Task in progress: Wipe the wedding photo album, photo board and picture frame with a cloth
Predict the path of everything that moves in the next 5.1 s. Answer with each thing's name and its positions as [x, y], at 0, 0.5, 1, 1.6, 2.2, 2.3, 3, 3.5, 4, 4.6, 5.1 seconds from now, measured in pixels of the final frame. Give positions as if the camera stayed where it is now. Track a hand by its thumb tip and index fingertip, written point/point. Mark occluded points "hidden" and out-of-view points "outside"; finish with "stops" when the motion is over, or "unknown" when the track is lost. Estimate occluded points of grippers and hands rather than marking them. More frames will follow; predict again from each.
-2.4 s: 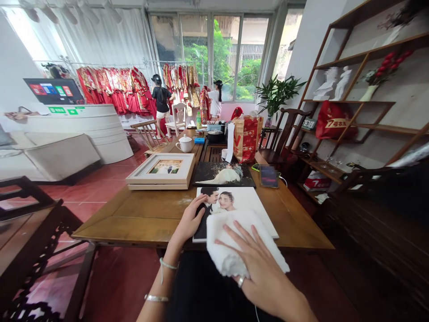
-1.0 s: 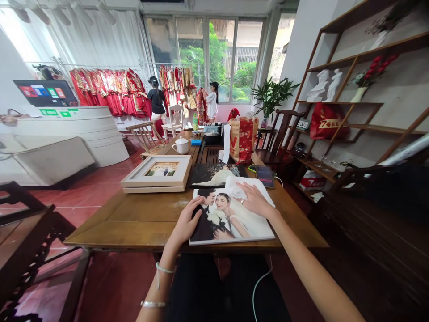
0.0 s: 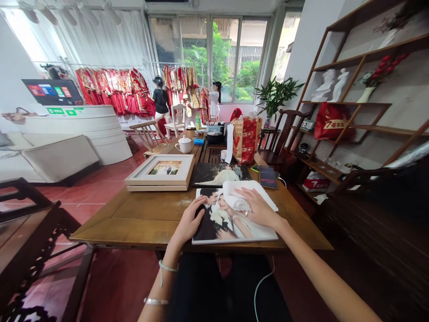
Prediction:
white cloth: [248, 197] [246, 222] [245, 206] [250, 194] [243, 226] [247, 216] [236, 228] [249, 194] [238, 234] [230, 216] [255, 218]
right hand: [240, 211]/[231, 195] [246, 245]/[228, 222] [238, 226]/[225, 205] [241, 207]/[232, 192] [246, 251]/[221, 226] [249, 239]/[228, 216] [239, 254]/[214, 228] [238, 206]/[232, 191] [235, 260]/[214, 229] [213, 237]/[211, 208] [246, 231]/[235, 211]

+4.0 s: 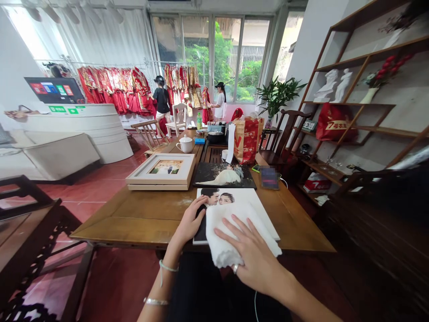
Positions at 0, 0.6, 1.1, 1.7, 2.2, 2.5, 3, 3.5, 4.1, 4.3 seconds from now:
white cloth: [240, 234] [232, 216] [257, 219] [220, 189] [257, 194] [233, 215] [264, 215] [235, 219] [253, 194] [242, 204]
right hand: [236, 261]/[215, 229] [214, 237]/[213, 208] [248, 232]/[237, 211] [208, 196]/[208, 187] [244, 203]/[240, 190] [218, 237]/[211, 210] [254, 230]/[240, 209] [221, 243]/[210, 215] [238, 206]/[234, 190] [230, 220]/[221, 199]

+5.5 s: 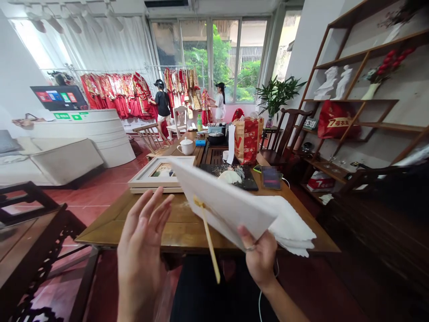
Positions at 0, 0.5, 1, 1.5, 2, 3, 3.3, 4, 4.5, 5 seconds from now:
white cloth: [287, 224] [287, 224] [284, 213] [298, 219] [282, 213] [287, 206] [282, 189] [265, 197] [273, 221] [249, 213]
white wedding photo board with yellow stand: [221, 204] [220, 211] [215, 211] [233, 215] [238, 215] [237, 214] [240, 215] [240, 214] [238, 215] [236, 215]
left hand: [149, 214]/[151, 193] [194, 221]/[196, 215] [183, 218]/[188, 215] [207, 209]/[207, 209] [216, 206]/[210, 205] [215, 214]/[208, 204] [218, 215]/[219, 203] [217, 215]/[219, 203] [216, 215]/[218, 203] [213, 213]/[217, 204]
right hand: [241, 228]/[237, 209] [261, 218]/[247, 205] [276, 225]/[262, 206] [314, 213]/[302, 208] [294, 206]/[282, 201] [304, 199]/[292, 194] [279, 213]/[265, 192] [260, 215]/[243, 196] [277, 244]/[247, 217] [243, 234]/[224, 211]

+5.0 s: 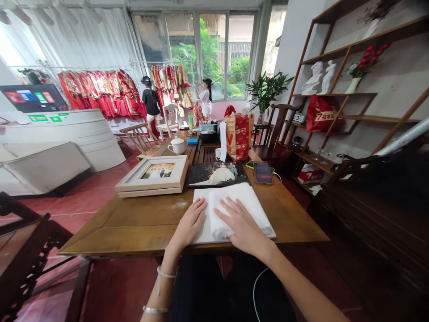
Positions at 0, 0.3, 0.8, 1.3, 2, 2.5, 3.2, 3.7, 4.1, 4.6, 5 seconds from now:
white cloth: [239, 212] [252, 224] [227, 217] [227, 229] [257, 210] [260, 226] [256, 211] [229, 192] [227, 191] [227, 198] [257, 206]
left hand: [204, 213]/[209, 203] [203, 213]/[208, 204] [199, 210]/[205, 202] [197, 207]/[204, 202] [207, 218]/[207, 204] [207, 218]/[206, 204] [203, 215]/[206, 206] [203, 216]/[206, 206] [203, 216]/[206, 206] [201, 213]/[206, 206] [199, 214]/[205, 206]
right hand: [236, 233]/[215, 210] [265, 249]/[232, 224] [221, 236]/[206, 217] [224, 251]/[209, 227] [254, 223]/[235, 203] [267, 250]/[236, 223] [261, 232]/[237, 210] [222, 203]/[213, 194] [221, 202]/[215, 197] [222, 216]/[209, 200] [256, 224]/[240, 208]

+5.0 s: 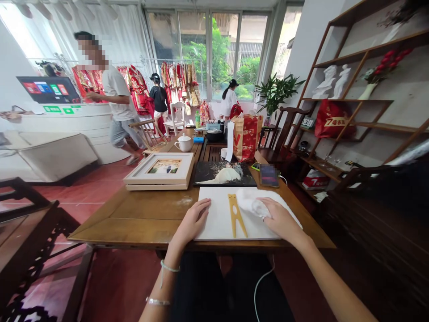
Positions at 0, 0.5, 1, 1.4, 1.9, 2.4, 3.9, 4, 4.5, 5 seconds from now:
white cloth: [267, 207] [241, 221] [256, 196] [245, 229] [260, 193] [284, 238] [239, 206] [244, 227] [259, 213] [250, 239]
right hand: [266, 224]/[249, 208] [243, 239]/[217, 217] [259, 212]/[242, 195] [261, 254]/[226, 233] [259, 206]/[246, 190] [294, 267]/[256, 237] [235, 228]/[217, 208] [246, 252]/[218, 227] [247, 226]/[236, 205] [257, 272]/[225, 242]

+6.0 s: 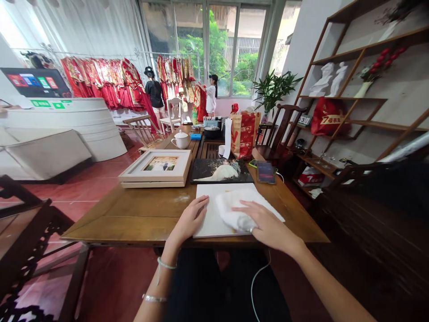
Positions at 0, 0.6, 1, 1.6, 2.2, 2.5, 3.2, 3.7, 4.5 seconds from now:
white cloth: [247, 208] [244, 208] [216, 187] [254, 190] [246, 223] [248, 193] [255, 214] [234, 190] [274, 230]
right hand: [257, 229]/[232, 211] [246, 226]/[229, 209] [211, 195]/[205, 193] [248, 200]/[240, 186] [256, 251]/[227, 226] [238, 206]/[227, 189] [262, 236]/[236, 210] [230, 202]/[217, 187] [283, 255]/[249, 226]

